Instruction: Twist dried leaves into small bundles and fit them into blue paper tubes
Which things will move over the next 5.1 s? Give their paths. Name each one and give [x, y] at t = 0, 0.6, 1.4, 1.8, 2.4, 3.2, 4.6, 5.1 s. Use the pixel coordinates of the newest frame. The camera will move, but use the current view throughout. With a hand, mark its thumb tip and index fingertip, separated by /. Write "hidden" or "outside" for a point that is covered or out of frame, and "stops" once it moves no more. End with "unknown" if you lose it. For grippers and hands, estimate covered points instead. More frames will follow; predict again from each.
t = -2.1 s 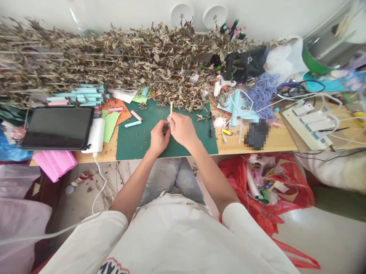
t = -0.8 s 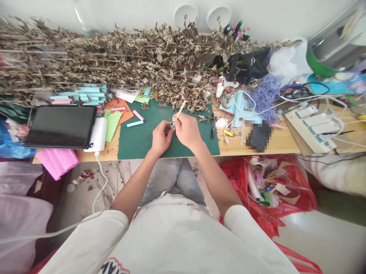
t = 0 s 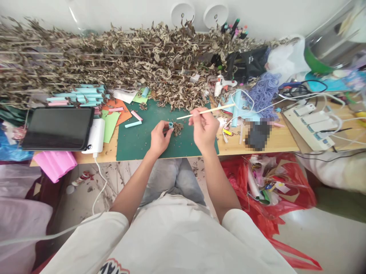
thin wooden stick: [206, 111] [194, 131] [186, 119] stops
blue paper tube: [170, 126] [169, 128] [164, 123] [165, 123] [156, 119] hidden [156, 126] [156, 126]
left hand: [172, 129]/[171, 127] [172, 128]/[169, 126] [161, 120]/[166, 121] [163, 122]/[167, 121] [158, 123]/[157, 117] [167, 125]/[166, 116] [174, 127]/[177, 124] [176, 128]/[178, 126]
right hand: [196, 112]/[188, 113] [195, 133]/[188, 127] [170, 129]/[168, 122] [168, 127]/[167, 125] [187, 127]/[184, 124] [183, 126]/[180, 126] [184, 125]/[181, 127] [180, 127]/[177, 125]

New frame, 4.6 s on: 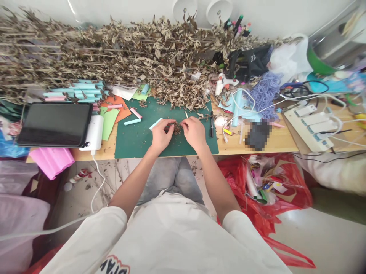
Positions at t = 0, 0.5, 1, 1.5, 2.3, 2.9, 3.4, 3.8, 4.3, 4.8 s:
blue paper tube: [156, 124] [156, 124] [156, 124] [156, 124] [156, 124] [157, 123] [170, 122] [168, 123] [169, 121] [163, 121]
small dried leaf bundle: [177, 125] [177, 124] [176, 124] [176, 124] [176, 124] [180, 125] [175, 121] [170, 120] [170, 119] hidden
left hand: [173, 125]/[177, 122] [176, 126]/[178, 124] [173, 124]/[176, 124] [174, 126]/[179, 125] [176, 126]/[180, 127] [158, 125]/[160, 122] [170, 125]/[170, 121] [169, 125]/[169, 122] [168, 126]/[168, 123] [168, 123]/[164, 121]
right hand: [183, 123]/[181, 125] [179, 125]/[176, 124] [180, 125]/[177, 126] [179, 125]/[176, 125] [180, 126]/[176, 124] [182, 125]/[180, 125] [178, 122]/[178, 120] [173, 121]/[170, 122] [171, 122]/[171, 117] [179, 128]/[178, 124]

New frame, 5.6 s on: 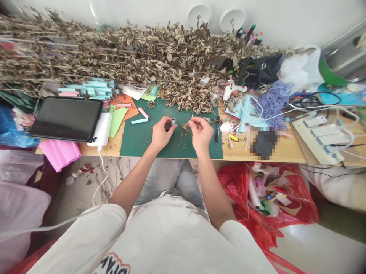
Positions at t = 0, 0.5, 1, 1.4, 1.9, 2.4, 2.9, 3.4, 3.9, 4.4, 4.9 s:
small dried leaf bundle: [188, 123] [186, 123] [189, 122] [183, 126] [182, 123] [180, 123] [177, 124] [177, 123] [175, 122] hidden hidden
right hand: [191, 122]/[190, 120] [188, 123]/[186, 122] [192, 123]/[188, 119] [186, 125]/[184, 125] [185, 123]/[183, 121] [183, 123]/[181, 122] [178, 123]/[176, 122] [180, 124]/[176, 123] [181, 125]/[179, 121] [179, 125]/[176, 124] [182, 120]/[181, 117]

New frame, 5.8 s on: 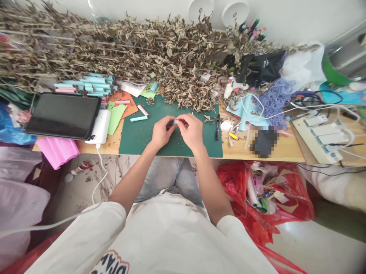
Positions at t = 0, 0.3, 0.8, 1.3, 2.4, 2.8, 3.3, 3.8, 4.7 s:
thin wooden stick: [193, 115] [193, 115] [193, 115] [193, 115] [193, 115] [193, 115] [197, 131] [206, 109] [182, 111]
right hand: [178, 120]/[175, 121] [180, 121]/[177, 117] [178, 122]/[178, 116] [179, 120]/[176, 121] [179, 119]/[176, 119] [181, 124]/[175, 121] [198, 126]/[198, 128] [207, 108]/[205, 105] [181, 114]/[177, 115]

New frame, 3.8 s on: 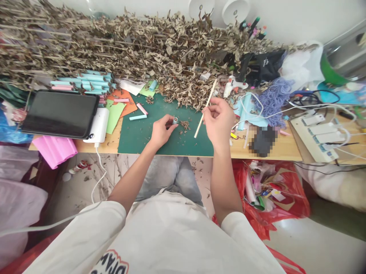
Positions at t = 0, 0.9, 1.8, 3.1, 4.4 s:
thin wooden stick: [206, 108] [182, 110] [184, 108] [183, 104] [182, 107]
right hand: [207, 107]/[205, 104] [181, 113]/[177, 114] stops

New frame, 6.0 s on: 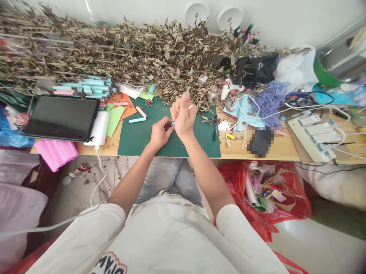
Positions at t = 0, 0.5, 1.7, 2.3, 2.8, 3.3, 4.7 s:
thin wooden stick: [183, 113] [179, 111] [181, 109] [180, 109] [182, 109] [177, 109] [182, 109]
right hand: [183, 97]/[171, 113] [180, 88]/[173, 108] [175, 87]/[172, 108] [175, 87]/[168, 107] [176, 86]/[168, 107] [171, 89]/[165, 109] [178, 88]/[169, 107]

